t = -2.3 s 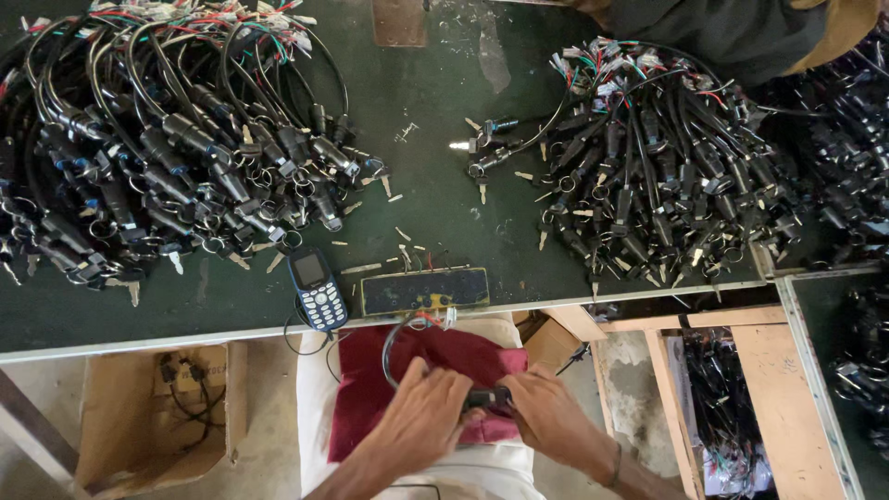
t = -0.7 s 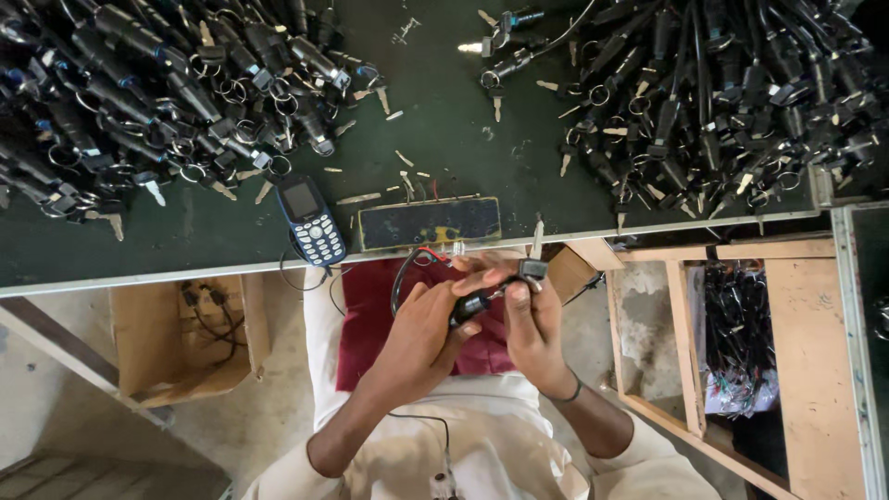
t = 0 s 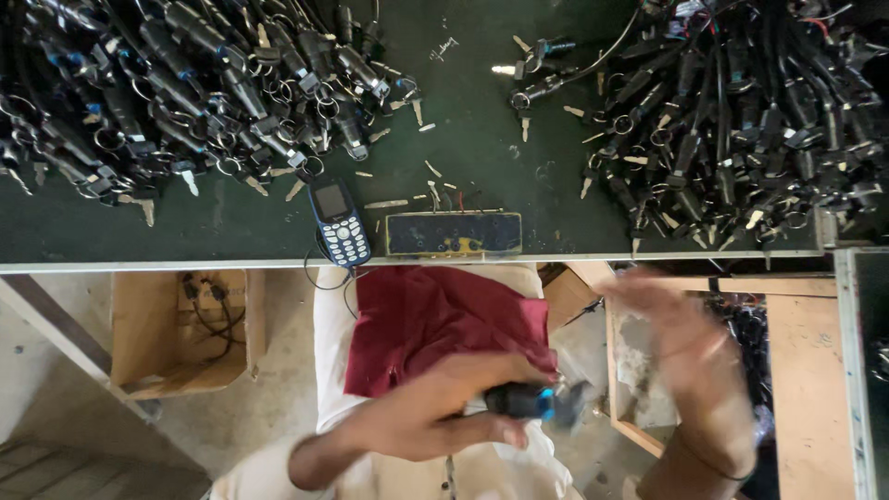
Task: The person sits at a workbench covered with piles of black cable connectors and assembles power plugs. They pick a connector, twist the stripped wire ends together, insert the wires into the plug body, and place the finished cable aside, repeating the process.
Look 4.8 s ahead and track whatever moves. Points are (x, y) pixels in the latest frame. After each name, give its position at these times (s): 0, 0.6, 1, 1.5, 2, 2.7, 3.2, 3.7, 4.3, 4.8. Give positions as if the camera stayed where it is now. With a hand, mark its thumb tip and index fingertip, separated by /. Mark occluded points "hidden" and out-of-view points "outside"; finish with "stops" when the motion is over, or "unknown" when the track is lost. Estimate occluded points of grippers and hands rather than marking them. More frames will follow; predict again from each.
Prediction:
black ignition switch with cable and keys: (517, 401) (364, 122) hidden hidden hidden hidden hidden hidden hidden hidden
black ignition switch with cable and keys: (542, 87) (542, 87) (558, 90) (448, 309) (458, 322) (456, 342) (461, 337) (455, 322) (463, 336) (459, 330)
left hand: (515, 450)/(539, 394) (363, 176)/(398, 136) (467, 347)/(490, 317) (453, 263)/(468, 254) (481, 315)/(485, 316) (460, 300)/(494, 303) (468, 305)/(486, 319) (464, 308)/(461, 302) (468, 310)/(467, 308) (470, 315)/(474, 314)
right hand: (687, 333)/(627, 301) (702, 135)/(680, 138) (568, 37)/(559, 59) (465, 343)/(445, 307) (480, 303)/(475, 291) (500, 332)/(507, 322) (486, 302)/(465, 288) (472, 301)/(462, 286) (481, 296)/(473, 281) (479, 295)/(466, 298)

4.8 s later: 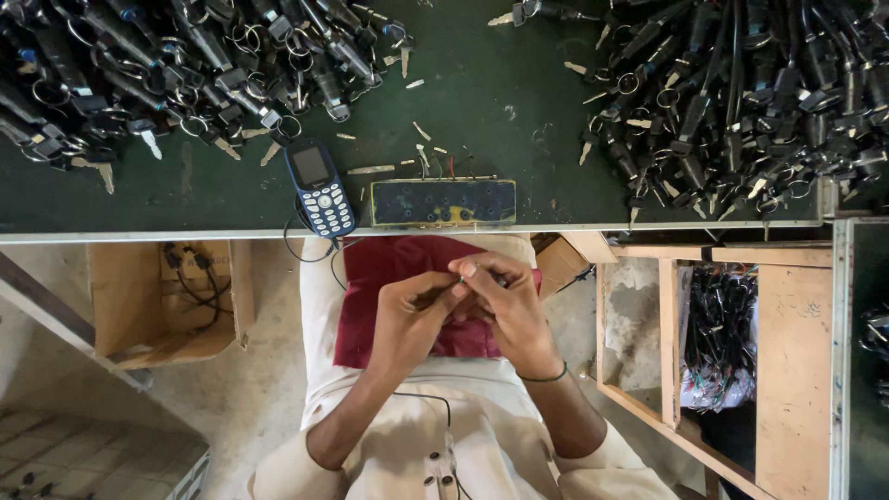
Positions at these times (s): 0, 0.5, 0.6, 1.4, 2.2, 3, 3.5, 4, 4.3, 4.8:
left hand: (462, 289)/(465, 288) (451, 287)/(457, 285) (452, 288)/(457, 286) (453, 283)/(453, 276) (462, 290)/(463, 284) (452, 286)/(451, 280) (450, 290)/(454, 287) (447, 247)/(444, 257) (450, 246)/(442, 256) (451, 243)/(444, 249)
right hand: (470, 268)/(457, 272) (472, 270)/(454, 266) (465, 267)/(448, 267) (469, 277)/(448, 277) (483, 275)/(470, 276) (473, 281)/(465, 258) (459, 277)/(451, 276) (502, 266)/(486, 263) (504, 263)/(489, 264) (472, 246)/(470, 266)

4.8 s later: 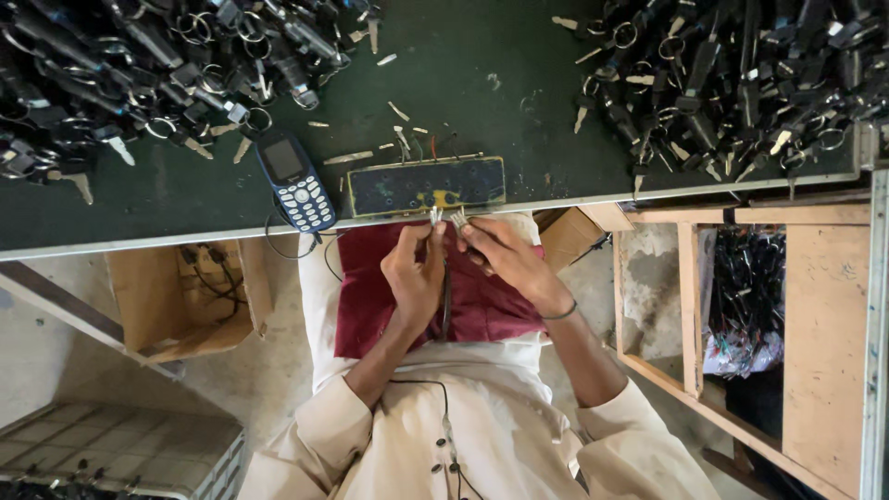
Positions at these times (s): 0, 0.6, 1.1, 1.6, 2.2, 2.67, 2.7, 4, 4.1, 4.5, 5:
black ignition switch with cable and keys: (444, 299) (442, 301) (439, 300) (427, 313) (422, 314) (416, 311) (416, 310) (471, 305) (465, 319) (482, 313) (479, 310)
left hand: (441, 229)/(434, 235) (441, 226)/(435, 233) (422, 231)/(418, 229) (428, 229)/(425, 229) (425, 227)/(422, 226) (410, 229)/(405, 231) (409, 227)/(405, 229) (403, 267)/(409, 257) (455, 343)/(479, 313) (465, 329)/(495, 285) (490, 321)/(478, 298)
right hand: (463, 230)/(463, 250) (465, 225)/(453, 239) (450, 217)/(444, 223) (450, 218)/(446, 222) (446, 223)/(442, 229) (445, 222)/(441, 226) (445, 222)/(441, 226) (490, 300)/(484, 291) (492, 310)/(481, 301) (528, 320)/(511, 289) (592, 278)/(572, 253)

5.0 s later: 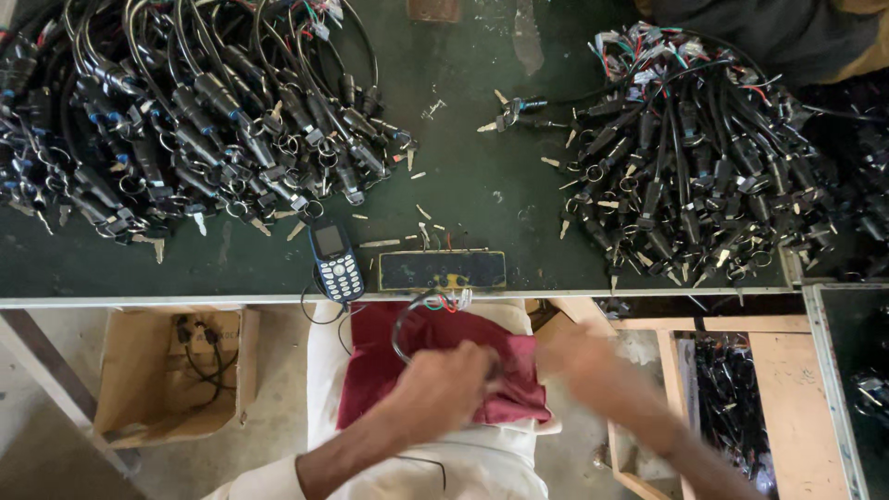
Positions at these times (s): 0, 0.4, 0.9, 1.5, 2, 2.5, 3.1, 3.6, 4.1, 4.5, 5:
black ignition switch with cable and keys: (486, 369) (483, 347) (463, 352) (490, 360) (408, 112) stops
black ignition switch with cable and keys: hidden hidden hidden hidden hidden (702, 121) (663, 92) (474, 317) (456, 356) (442, 353) (455, 367)
left hand: (493, 389)/(482, 367) (490, 373)/(485, 333) (473, 369)/(476, 330) (492, 389)/(509, 374) (409, 226)/(411, 166) (449, 394)/(461, 362) (461, 430)/(487, 398) (486, 279)/(494, 252) (475, 371)/(468, 342) (442, 343)/(443, 339) (460, 368)/(470, 360)
right hand: (580, 360)/(562, 336) (525, 323)/(508, 313) (486, 343)/(460, 331) (683, 314)/(665, 289) (655, 202)/(645, 200) (662, 118)/(675, 114) (650, 72)/(669, 67) (440, 356)/(443, 338) (478, 306)/(457, 305) (484, 323)/(474, 320) (501, 334)/(491, 335)

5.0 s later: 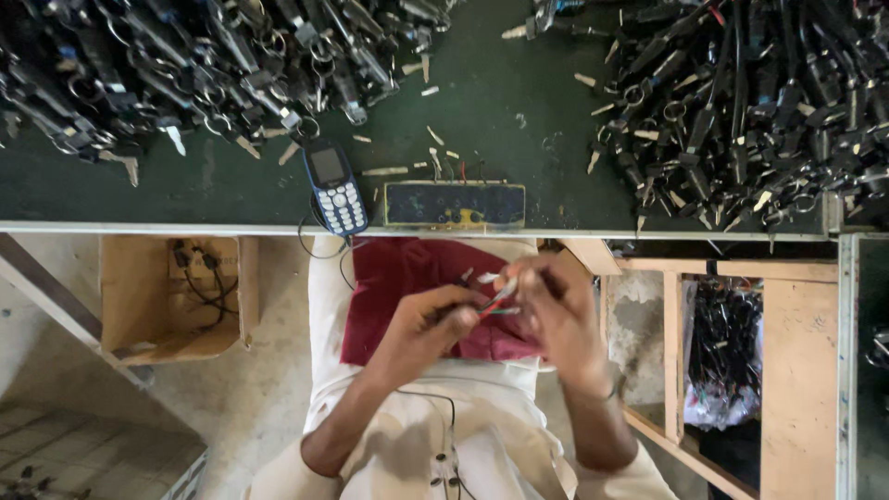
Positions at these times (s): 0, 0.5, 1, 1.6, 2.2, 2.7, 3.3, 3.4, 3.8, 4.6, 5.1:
black ignition switch with cable and keys: (467, 311) (443, 296) (440, 305) (452, 305) (442, 308) (442, 309) (449, 277) (451, 279) (453, 268) (455, 275) (456, 276)
left hand: (472, 312)/(483, 304) (439, 291)/(446, 286) (460, 304)/(459, 290) (462, 309)/(463, 304) (453, 305)/(453, 303) (447, 310)/(450, 306) (461, 256)/(463, 268) (460, 250)/(460, 261) (465, 244)/(463, 248) (464, 243)/(463, 249) (452, 237)/(451, 243)
right hand: (519, 279)/(507, 279) (502, 260)/(487, 259) (477, 270)/(465, 263) (469, 283)/(460, 285) (476, 287)/(465, 283) (467, 293)/(467, 300) (504, 272)/(489, 266) (504, 265)/(488, 265) (489, 257)/(483, 272) (483, 245)/(477, 260) (469, 249)/(465, 262)

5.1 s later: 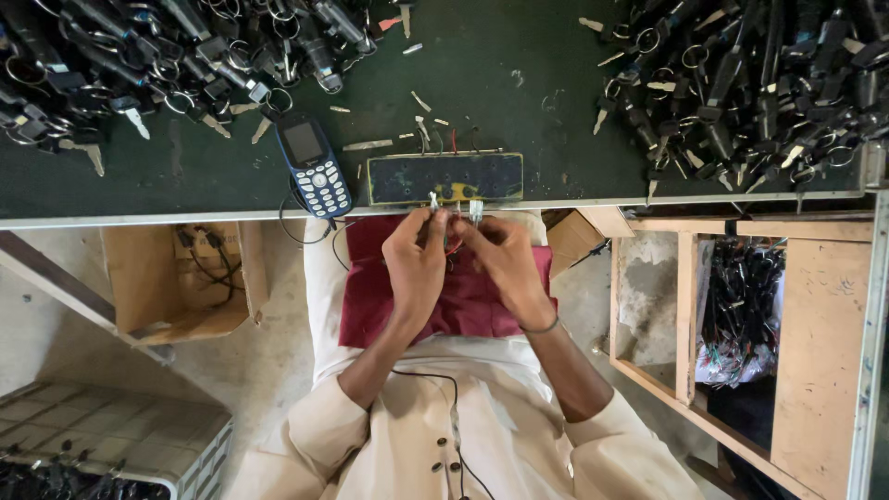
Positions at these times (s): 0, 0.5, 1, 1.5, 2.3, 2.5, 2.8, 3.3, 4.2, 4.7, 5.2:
black ignition switch with cable and keys: (451, 256) (448, 256) (444, 261) (440, 260) (435, 260) (435, 262) (449, 252) (458, 279) (464, 282) (468, 280) (485, 290)
left hand: (444, 215)/(444, 221) (443, 230)/(441, 238) (432, 222)/(430, 232) (427, 229)/(429, 248) (433, 217)/(441, 235) (433, 216)/(443, 232) (435, 211)/(444, 223) (432, 295)/(440, 250) (475, 302)/(466, 272) (474, 300)/(466, 276) (491, 308)/(487, 277)
right hand: (465, 225)/(461, 239) (464, 220)/(457, 227) (462, 219)/(455, 225) (463, 217)/(458, 224) (416, 277)/(414, 251) (425, 268)/(420, 237) (458, 257)/(454, 236) (469, 284)/(472, 283) (510, 247)/(495, 222) (485, 261)/(466, 244) (508, 276)/(488, 240)

